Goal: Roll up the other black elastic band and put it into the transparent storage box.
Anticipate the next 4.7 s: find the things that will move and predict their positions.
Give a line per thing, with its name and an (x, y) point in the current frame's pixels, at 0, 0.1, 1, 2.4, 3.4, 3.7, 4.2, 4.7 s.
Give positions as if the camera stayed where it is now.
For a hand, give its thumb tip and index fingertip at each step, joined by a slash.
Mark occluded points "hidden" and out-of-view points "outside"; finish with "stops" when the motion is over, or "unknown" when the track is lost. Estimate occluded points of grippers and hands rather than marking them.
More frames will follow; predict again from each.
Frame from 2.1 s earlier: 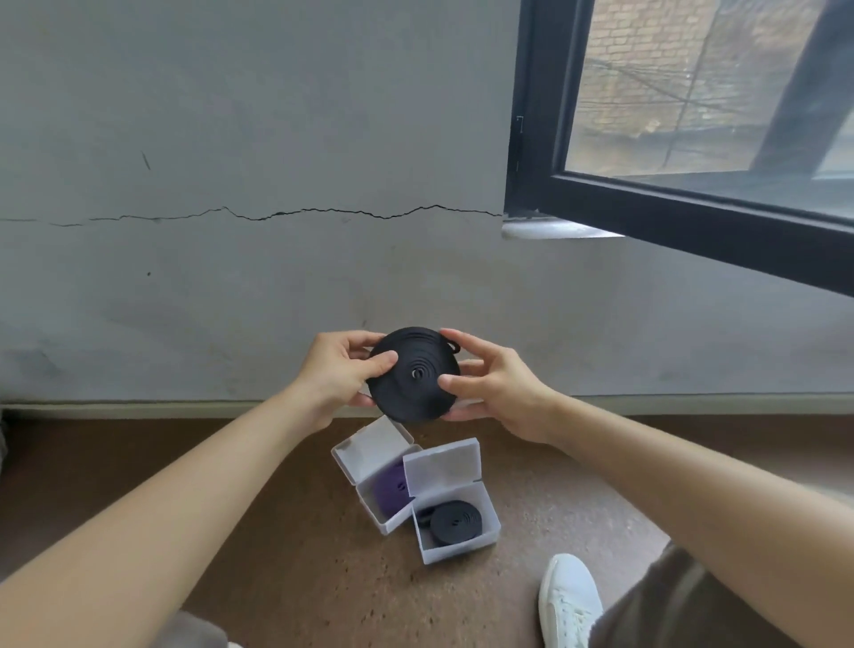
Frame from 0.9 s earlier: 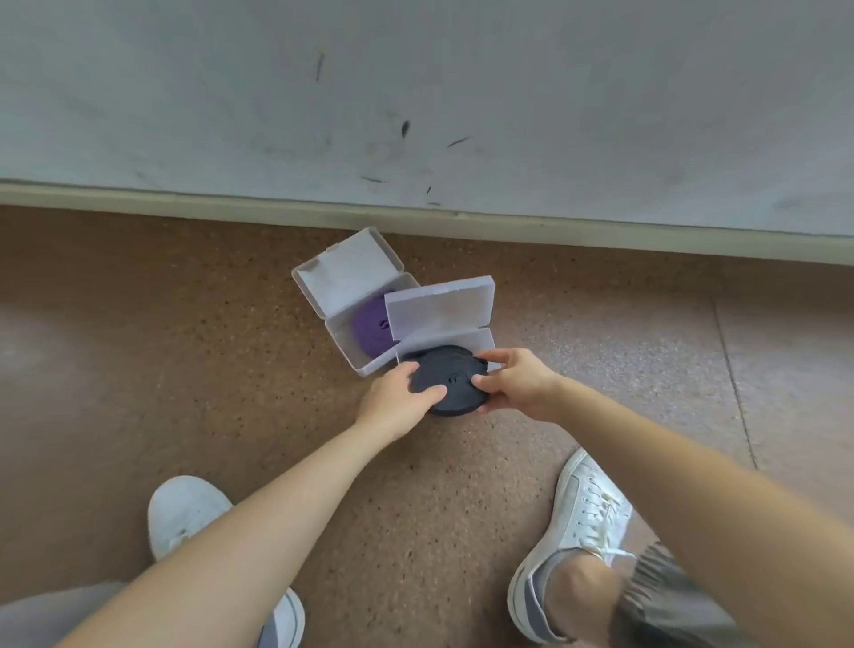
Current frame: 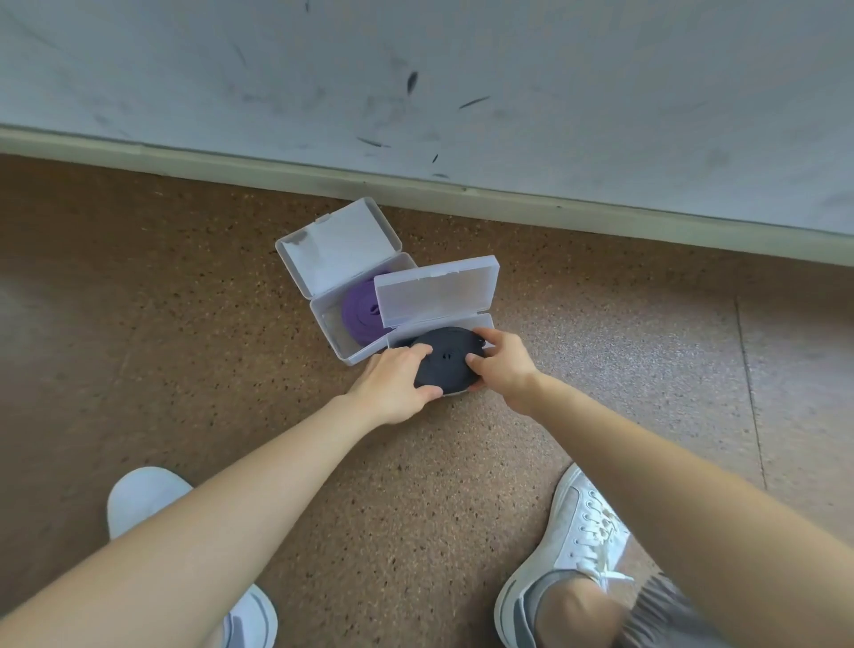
left hand: (442, 388)/(429, 341) (438, 388)/(426, 341) (436, 388)/(422, 355) (437, 390)/(435, 335) (439, 386)/(436, 344) (440, 384)/(433, 344) (382, 333)/(372, 313) (400, 315)/(399, 309)
right hand: (471, 359)/(474, 332) (468, 357)/(470, 333) (467, 387)/(466, 344) (469, 386)/(462, 342) (464, 373)/(469, 334) (465, 375)/(476, 337) (500, 335)/(506, 327) (504, 268)/(486, 283)

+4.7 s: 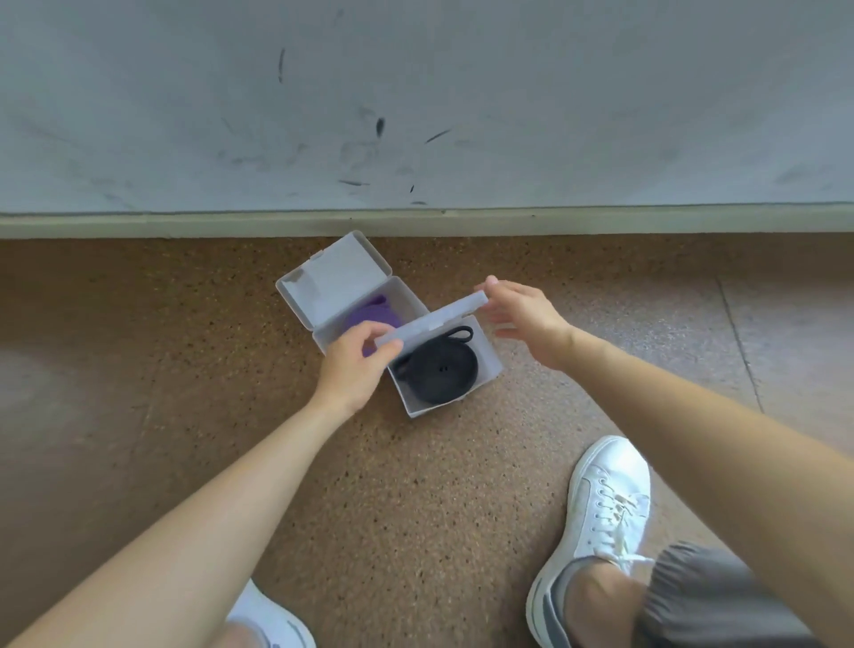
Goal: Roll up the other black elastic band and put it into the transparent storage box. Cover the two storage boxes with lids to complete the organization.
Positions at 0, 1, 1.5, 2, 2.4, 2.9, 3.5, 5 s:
plain transparent storage box: (443, 361) (469, 399) (458, 395) (450, 403) (451, 404) (451, 403) (456, 407) (499, 336)
transparent storage box with white label: (351, 297) (351, 297) (351, 297) (351, 297) (351, 297) (351, 297) (351, 297) (353, 331)
left hand: (396, 335)/(395, 330) (457, 420)/(455, 355) (444, 385)/(442, 360) (439, 388)/(434, 375) (440, 388)/(434, 380) (429, 387)/(422, 374) (406, 381)/(407, 389) (353, 391)/(356, 387)
right hand: (487, 279)/(473, 296) (482, 410)/(466, 346) (466, 387)/(472, 355) (456, 389)/(465, 376) (454, 389)/(465, 377) (459, 387)/(468, 370) (489, 373)/(488, 384) (459, 366)/(444, 343)

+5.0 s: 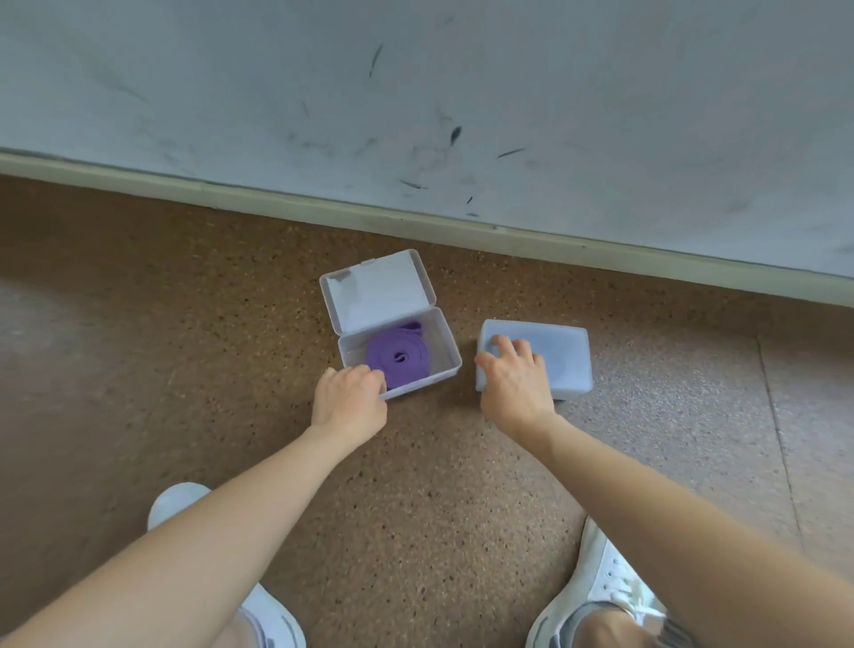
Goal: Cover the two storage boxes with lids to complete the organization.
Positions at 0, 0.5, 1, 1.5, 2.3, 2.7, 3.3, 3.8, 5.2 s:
transparent storage box with white label: (391, 331) (384, 349) (383, 359) (387, 372) (383, 368) (385, 371) (388, 377) (396, 384) (432, 348)
left hand: (381, 392)/(383, 388) (320, 349)/(317, 342) (293, 320)/(317, 335) (347, 396)/(328, 383) (352, 365)/(338, 347) (352, 377)/(340, 361) (364, 416)/(348, 360) (366, 411)/(340, 371) (390, 384)/(408, 299)
right hand: (492, 383)/(479, 358) (422, 324)/(434, 304) (437, 287)/(428, 314) (430, 373)/(427, 324) (402, 364)/(415, 333) (407, 363)/(414, 339) (413, 397)/(390, 343) (434, 411)/(412, 381) (449, 384)/(465, 306)

